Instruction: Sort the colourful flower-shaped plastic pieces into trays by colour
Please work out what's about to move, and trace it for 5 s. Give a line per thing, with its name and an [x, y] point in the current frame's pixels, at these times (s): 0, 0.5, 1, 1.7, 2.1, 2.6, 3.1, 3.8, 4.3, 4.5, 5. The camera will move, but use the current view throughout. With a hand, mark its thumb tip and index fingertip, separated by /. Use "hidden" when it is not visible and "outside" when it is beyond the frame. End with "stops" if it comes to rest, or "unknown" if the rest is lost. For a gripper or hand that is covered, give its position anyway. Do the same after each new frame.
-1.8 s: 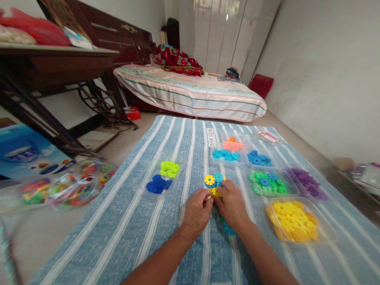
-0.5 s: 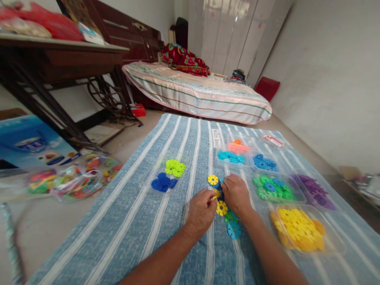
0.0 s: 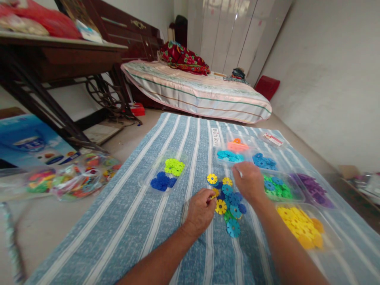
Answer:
light blue flower piece: [227, 190] [224, 188] [246, 168] hidden hidden hidden hidden hidden hidden hidden hidden
light blue flower piece: [236, 211] [236, 211] [236, 211] [238, 207] [258, 168] hidden hidden hidden hidden hidden hidden
light blue flower piece: [233, 228] [233, 228] [233, 228] [233, 228] [233, 228] [233, 229] [233, 231] [254, 175] hidden hidden hidden
medium blue flower piece: [236, 199] [236, 199] [236, 199] [236, 199] [236, 199] [236, 199] [236, 199] [236, 199] [239, 195] [243, 190] [271, 177]
right hand: [234, 167]/[234, 167] [226, 188]/[227, 193] [241, 166]/[241, 163] [242, 214]/[237, 212] [251, 168]/[248, 164] [236, 237]/[234, 228] [234, 234]/[233, 224] [249, 174]/[246, 170] [242, 200]/[238, 199] [249, 195]/[244, 195] [271, 174]/[276, 177]

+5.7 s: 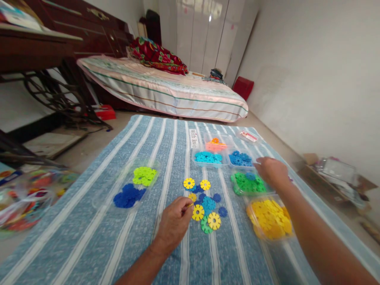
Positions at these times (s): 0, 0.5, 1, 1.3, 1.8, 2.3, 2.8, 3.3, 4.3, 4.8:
medium blue flower piece: [250, 176] [250, 175] [251, 158] hidden hidden hidden hidden hidden hidden hidden
dark blue flower piece: [223, 211] [223, 211] [223, 211] [223, 211] [218, 208] [218, 198] [219, 201] [221, 197] [166, 184] [135, 177]
left hand: [192, 206]/[194, 208] [192, 206]/[194, 209] [191, 207]/[194, 209] [191, 207]/[194, 210] [200, 217]/[204, 213] [216, 201]/[215, 202] [216, 201]/[215, 201] [218, 200]/[218, 201] unknown
right hand: [255, 165]/[258, 165] [254, 177]/[254, 179] [254, 165]/[256, 161] [228, 210]/[226, 208] [221, 206]/[218, 208] [223, 198]/[216, 196] [226, 196]/[223, 192] [226, 195]/[221, 191] [225, 190]/[221, 188] [224, 192]/[220, 189]

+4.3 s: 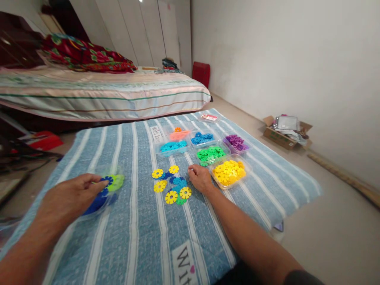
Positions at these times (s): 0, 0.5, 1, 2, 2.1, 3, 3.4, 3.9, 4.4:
yellow flower piece: [157, 173] [157, 173] [157, 173] [157, 173] [157, 173] [154, 183] [149, 186] [146, 193] [146, 198]
dark blue flower piece: [128, 186] [92, 192] [92, 197] hidden hidden hidden hidden hidden hidden
right hand: [190, 171]/[187, 171] [189, 172]/[187, 172] [190, 173]/[187, 172] [188, 178]/[188, 179] stops

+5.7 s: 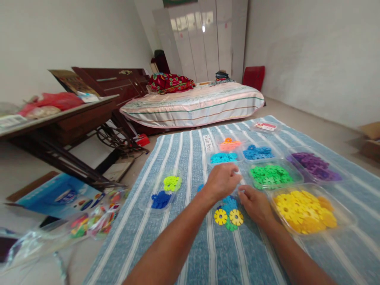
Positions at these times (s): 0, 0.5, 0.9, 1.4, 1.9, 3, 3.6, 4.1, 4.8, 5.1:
left hand: [240, 180]/[241, 178] [208, 205]/[207, 200] [217, 201]/[214, 201] [227, 180]/[227, 180] [224, 189]/[222, 183] unknown

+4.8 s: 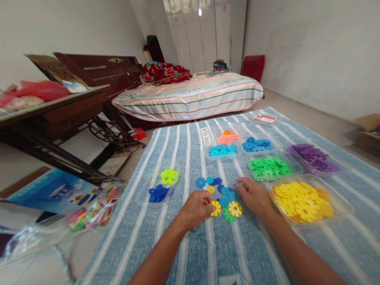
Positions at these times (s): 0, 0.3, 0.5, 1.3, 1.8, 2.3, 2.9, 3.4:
left hand: [214, 210]/[213, 208] [213, 208]/[213, 206] [211, 208]/[213, 206] [207, 211]/[211, 209] stops

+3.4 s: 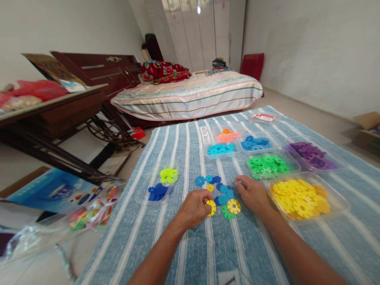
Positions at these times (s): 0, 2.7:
yellow flower piece: [210, 208] [216, 217]
left hand: [208, 210]/[213, 207] [217, 220]/[219, 210]

